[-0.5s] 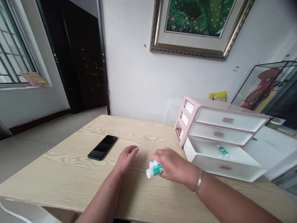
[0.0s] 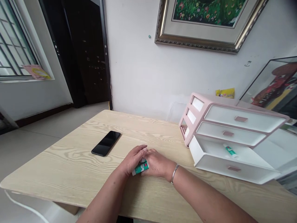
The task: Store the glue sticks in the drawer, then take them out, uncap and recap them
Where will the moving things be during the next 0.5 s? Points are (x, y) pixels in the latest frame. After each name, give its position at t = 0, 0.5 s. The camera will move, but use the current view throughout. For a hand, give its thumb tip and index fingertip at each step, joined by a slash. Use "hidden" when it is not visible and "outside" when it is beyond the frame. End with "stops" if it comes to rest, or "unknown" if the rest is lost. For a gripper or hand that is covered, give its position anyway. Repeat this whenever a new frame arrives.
left hand: (146, 149)/(147, 146) (156, 173)/(154, 150)
right hand: (141, 175)/(137, 159) (148, 181)/(147, 156)

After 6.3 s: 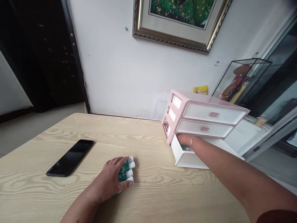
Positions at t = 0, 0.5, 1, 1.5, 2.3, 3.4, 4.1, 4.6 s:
green and white glue stick: (125, 161) (126, 163) (126, 163) (125, 163) (120, 160) (113, 162) stops
green and white glue stick: (127, 167) (127, 168) (127, 167) (126, 168) (122, 164) (118, 165) (122, 167) (122, 167)
green and white glue stick: (126, 175) (126, 176) (126, 175) (126, 174) (124, 167) (124, 173) stops
green and white glue stick: hidden hidden hidden hidden (151, 185) (138, 183) stops
green and white glue stick: hidden hidden hidden (188, 137) (147, 163) (142, 166) stops
green and white glue stick: hidden hidden hidden (192, 142) (156, 183) (151, 177) (150, 168) (150, 171)
left hand: (130, 182)/(131, 159) (129, 186)/(131, 160) (130, 186)/(132, 159) (128, 187)/(131, 160) (129, 172)/(123, 155) (122, 164)/(113, 165) (119, 164)/(114, 163) (117, 167)/(117, 161)

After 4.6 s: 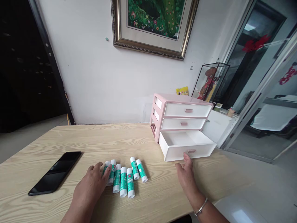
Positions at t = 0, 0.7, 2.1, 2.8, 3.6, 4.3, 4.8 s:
white bottom drawer with pink handle: (187, 146) (180, 138) stops
green and white glue stick: (106, 168) (106, 168) (106, 170) (116, 152) (133, 165) (137, 170) (119, 170)
white glue stick cap: hidden hidden (108, 163) (120, 146) hidden hidden (160, 151)
left hand: (108, 171)/(108, 166) (102, 172)/(108, 165) (106, 172)/(104, 173) (116, 156)/(117, 153) (137, 168)/(136, 165) (140, 172)/(138, 179) (119, 159)/(123, 170)
right hand: (178, 163)/(185, 154) (170, 146)/(174, 137) (142, 155)/(139, 150) (140, 152)/(137, 152) (136, 154)/(134, 158) (140, 161)/(135, 166) (160, 147)/(155, 147)

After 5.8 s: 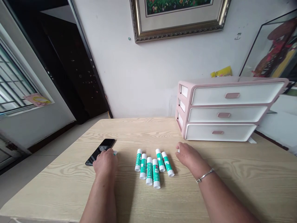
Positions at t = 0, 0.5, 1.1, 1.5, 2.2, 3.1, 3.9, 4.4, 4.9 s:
green and white glue stick: (113, 155) (104, 159) stops
green and white glue stick: (138, 160) (138, 160) (135, 152) (156, 160) (146, 162) (115, 157) (110, 157) (114, 159) (114, 159)
white glue stick cap: (139, 151) (140, 152) (139, 148) (150, 149) (174, 152) (176, 148) (177, 150) hidden hidden
left hand: (112, 153)/(113, 152) (139, 152)/(135, 155) (137, 153)/(135, 154) (157, 166)/(159, 159) (152, 160)/(149, 171) (118, 156)/(114, 157) (111, 157)/(108, 154) (143, 159)/(139, 161) (140, 163)/(139, 164)
right hand: (180, 152)/(178, 149) (180, 153)/(177, 149) (171, 146)/(170, 145) (158, 149)/(155, 151) (176, 143)/(170, 143) (175, 149)/(174, 144) (176, 152)/(175, 147) (174, 146)/(174, 142) (171, 145)/(169, 143)

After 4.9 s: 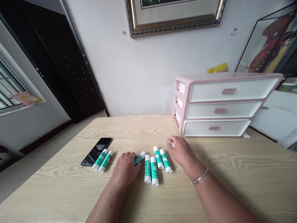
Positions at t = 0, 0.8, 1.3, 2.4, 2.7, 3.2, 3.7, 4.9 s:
green and white glue stick: (138, 160) (155, 162) hidden (113, 156) (114, 157) (118, 161) stops
green and white glue stick: (148, 168) (148, 168) (148, 168) (148, 168) (148, 168) (148, 169) (142, 163) (132, 157)
white glue stick cap: (143, 155) (156, 154) (175, 142) hidden hidden hidden hidden hidden
white glue stick cap: hidden hidden (148, 157) (148, 157) (148, 157) (147, 158) (146, 159) (173, 145)
left hand: (138, 161)/(137, 162) (159, 168)/(159, 165) unknown
right hand: (169, 142)/(167, 140) (157, 152)/(151, 153) (177, 137)/(172, 137) (180, 141)/(180, 138) (182, 146)/(179, 143) (178, 138)/(176, 137) (167, 142)/(163, 143) (175, 136)/(170, 136)

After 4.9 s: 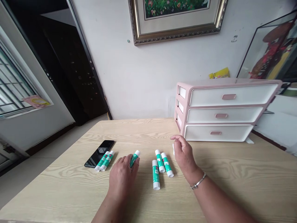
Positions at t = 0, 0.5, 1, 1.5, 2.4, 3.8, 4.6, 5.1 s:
green and white glue stick: (134, 159) (122, 161) (119, 158) (120, 158) (131, 162) stops
green and white glue stick: (156, 175) (156, 175) (156, 175) (156, 175) (147, 166) (150, 180) (129, 162) (124, 162)
white glue stick cap: (174, 149) (173, 149) (188, 137) hidden hidden hidden hidden (185, 151)
white glue stick cap: (155, 162) (155, 162) (155, 162) (155, 162) (150, 160) (171, 152) hidden hidden
left hand: (137, 160)/(135, 161) (122, 160)/(119, 159) (119, 159)/(114, 156) (127, 159)/(124, 158) (146, 168)/(146, 169) (153, 170)/(157, 181) (129, 163)/(126, 159) (129, 160)/(124, 161)
right hand: (176, 140)/(171, 140) (175, 141)/(169, 141) (186, 139)/(186, 138) (186, 148)/(184, 148) (168, 144)/(166, 145) (174, 145)/(169, 148) (186, 136)/(183, 137) (188, 147)/(186, 143)

